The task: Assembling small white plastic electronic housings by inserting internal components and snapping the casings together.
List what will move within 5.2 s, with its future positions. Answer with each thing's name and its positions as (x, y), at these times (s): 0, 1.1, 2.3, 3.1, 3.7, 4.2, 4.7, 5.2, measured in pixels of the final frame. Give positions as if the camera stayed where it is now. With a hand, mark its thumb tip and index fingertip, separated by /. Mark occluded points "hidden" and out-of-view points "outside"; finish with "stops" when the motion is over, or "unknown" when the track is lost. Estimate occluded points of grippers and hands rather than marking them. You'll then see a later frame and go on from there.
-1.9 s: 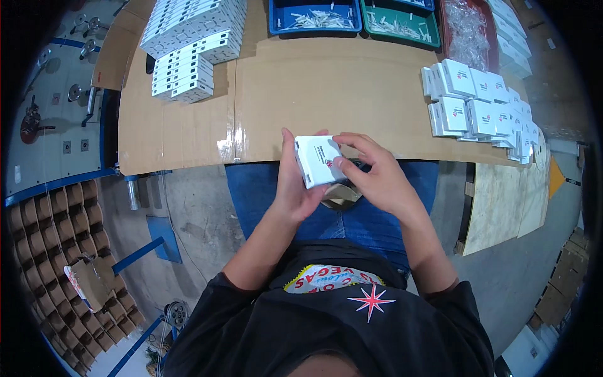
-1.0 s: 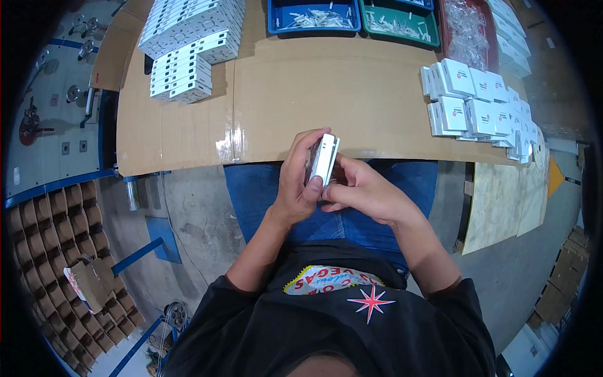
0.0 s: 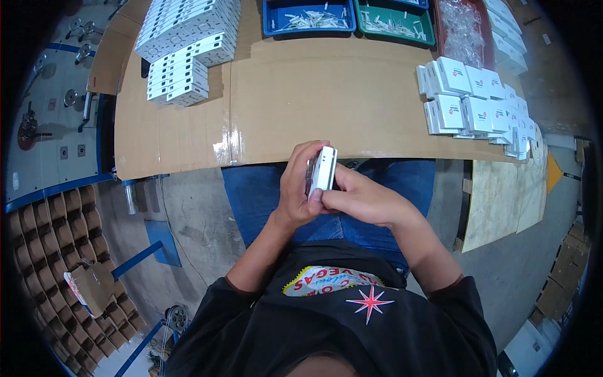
white plastic housing base: (320, 173) (312, 164) (305, 163) (318, 158) (321, 152) (319, 147) (309, 138) (313, 116)
white square housing cover: (332, 172) (319, 164) (310, 163) (327, 158) (329, 151) (343, 143) (372, 124) (364, 110)
left hand: (326, 194)/(320, 143) (296, 134)/(328, 141) (284, 137)/(306, 130) (328, 171)/(316, 130) (333, 168)/(311, 121) (313, 152)/(311, 119) (299, 138)/(298, 122) (310, 116)/(302, 97)
right hand: (316, 197)/(306, 177) (328, 188)/(317, 156) (322, 189)/(310, 156) (336, 189)/(324, 155) (336, 184)/(323, 149) (346, 172)/(337, 135) (384, 132)/(393, 104) (372, 107)/(370, 95)

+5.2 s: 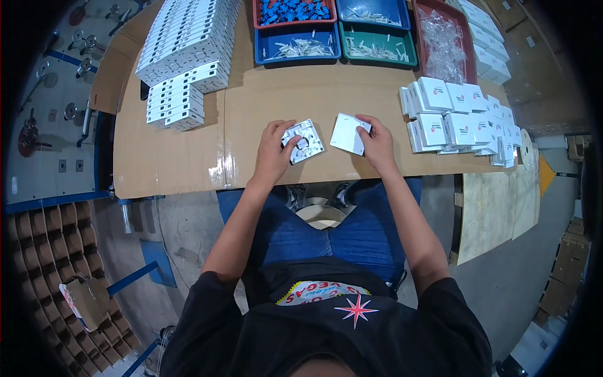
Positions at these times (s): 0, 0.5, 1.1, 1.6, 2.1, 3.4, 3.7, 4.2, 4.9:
white plastic housing base: (302, 141) (304, 130) stops
small clear plastic bag: hidden hidden hidden hidden (449, 53) (384, 123) (345, 150) (345, 154) (337, 162)
left hand: (300, 141)/(292, 123) (303, 153)/(291, 113) (306, 154)/(288, 112) (300, 152)/(278, 115) (293, 146)/(275, 116) (370, 109)/(373, 114) (334, 131)/(337, 134) (338, 150)/(338, 150) (330, 154)/(328, 150)
right hand: (359, 130)/(357, 119) (355, 147)/(356, 112) (356, 150)/(359, 113) (398, 104)/(401, 83) (453, 56)/(449, 51) (395, 121)/(393, 115) (361, 142)/(357, 133) (359, 145)/(350, 144) (348, 157)/(345, 156)

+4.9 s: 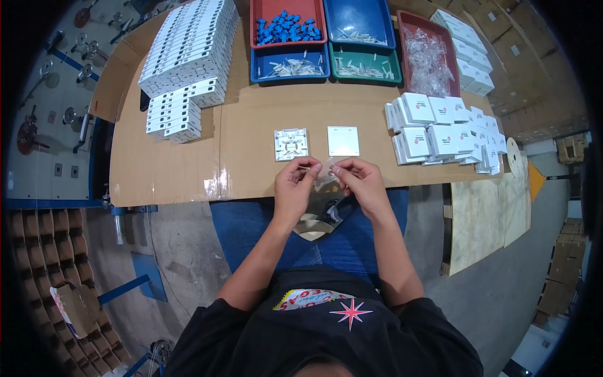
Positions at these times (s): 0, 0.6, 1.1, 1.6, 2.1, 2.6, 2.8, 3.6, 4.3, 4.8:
small clear plastic bag: (325, 174) (324, 173) (324, 168) (323, 168) (319, 181) (320, 177) (321, 178) (315, 178) stops
left hand: (318, 167)/(317, 163) (323, 176)/(320, 171) (318, 176)/(318, 170) (317, 176)/(318, 168) (317, 181)/(313, 165) (323, 184)/(323, 162) (322, 190)/(322, 164) (321, 183)/(318, 164) stops
right hand: (335, 169)/(333, 168) (326, 179)/(326, 177) (327, 180)/(327, 174) (326, 179)/(329, 175) (328, 182)/(324, 176) (331, 180)/(321, 176) (331, 180)/(322, 177) (328, 180)/(322, 178) (342, 147)/(339, 140) (364, 38)/(363, 36)

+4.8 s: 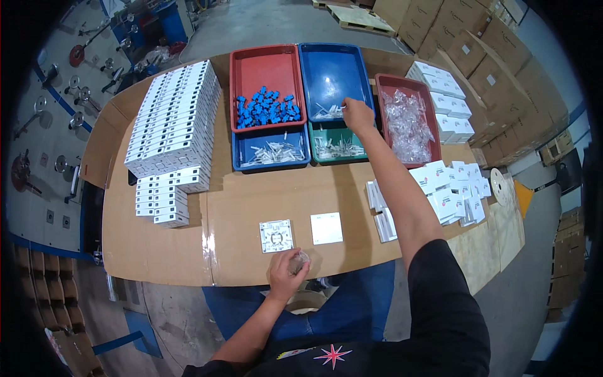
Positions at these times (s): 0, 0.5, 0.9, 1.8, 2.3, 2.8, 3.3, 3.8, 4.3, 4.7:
thin white plastic piece: hidden (336, 110) (358, 111) (311, 250) (303, 253) hidden hidden hidden hidden hidden
thin white plastic piece: hidden hidden hidden hidden hidden hidden hidden hidden (337, 135) (352, 156)
right hand: (344, 109)/(342, 106) (336, 111)/(342, 107) (353, 113)/(356, 112) (319, 250)/(319, 245) (312, 252)/(314, 249) (332, 218)/(333, 217) (335, 141)/(336, 138) (332, 143)/(330, 140) (335, 136)/(337, 134) (340, 157)/(342, 151)

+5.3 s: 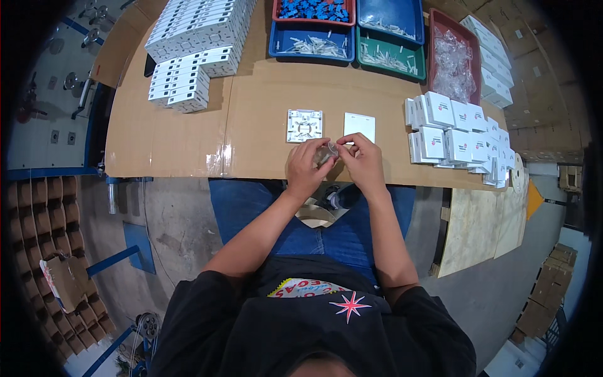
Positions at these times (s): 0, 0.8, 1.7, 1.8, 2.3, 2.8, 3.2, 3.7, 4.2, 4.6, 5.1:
thin white plastic piece: hidden hidden hidden hidden (334, 44) (358, 59) (355, 138) (336, 150) hidden hidden hidden
right hand: (339, 148)/(341, 145) (338, 146)/(335, 146) (349, 75)/(351, 78) (346, 60)/(347, 59) (339, 48)/(336, 46) (355, 63)/(357, 58) (356, 139)/(357, 136) (345, 150)/(344, 146) (349, 144)/(346, 139) (373, 86)/(373, 85) (377, 58)/(377, 59)

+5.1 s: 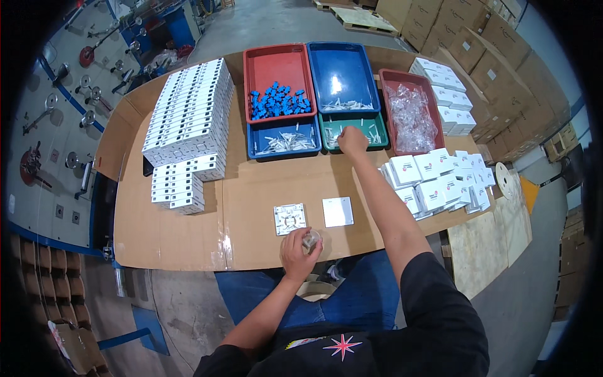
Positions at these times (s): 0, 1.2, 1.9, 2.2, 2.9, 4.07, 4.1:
thin translucent plastic sleeve: (340, 136) (321, 229) (316, 230) hidden hidden hidden hidden
thin translucent plastic sleeve: hidden hidden hidden hidden (329, 138) (332, 225) (330, 227)
right hand: (342, 138)/(343, 137) (326, 225)/(325, 225) (324, 225)/(322, 225) (336, 209)/(335, 209) (330, 141)/(331, 137) (340, 221)/(341, 217) (338, 223)/(339, 219)

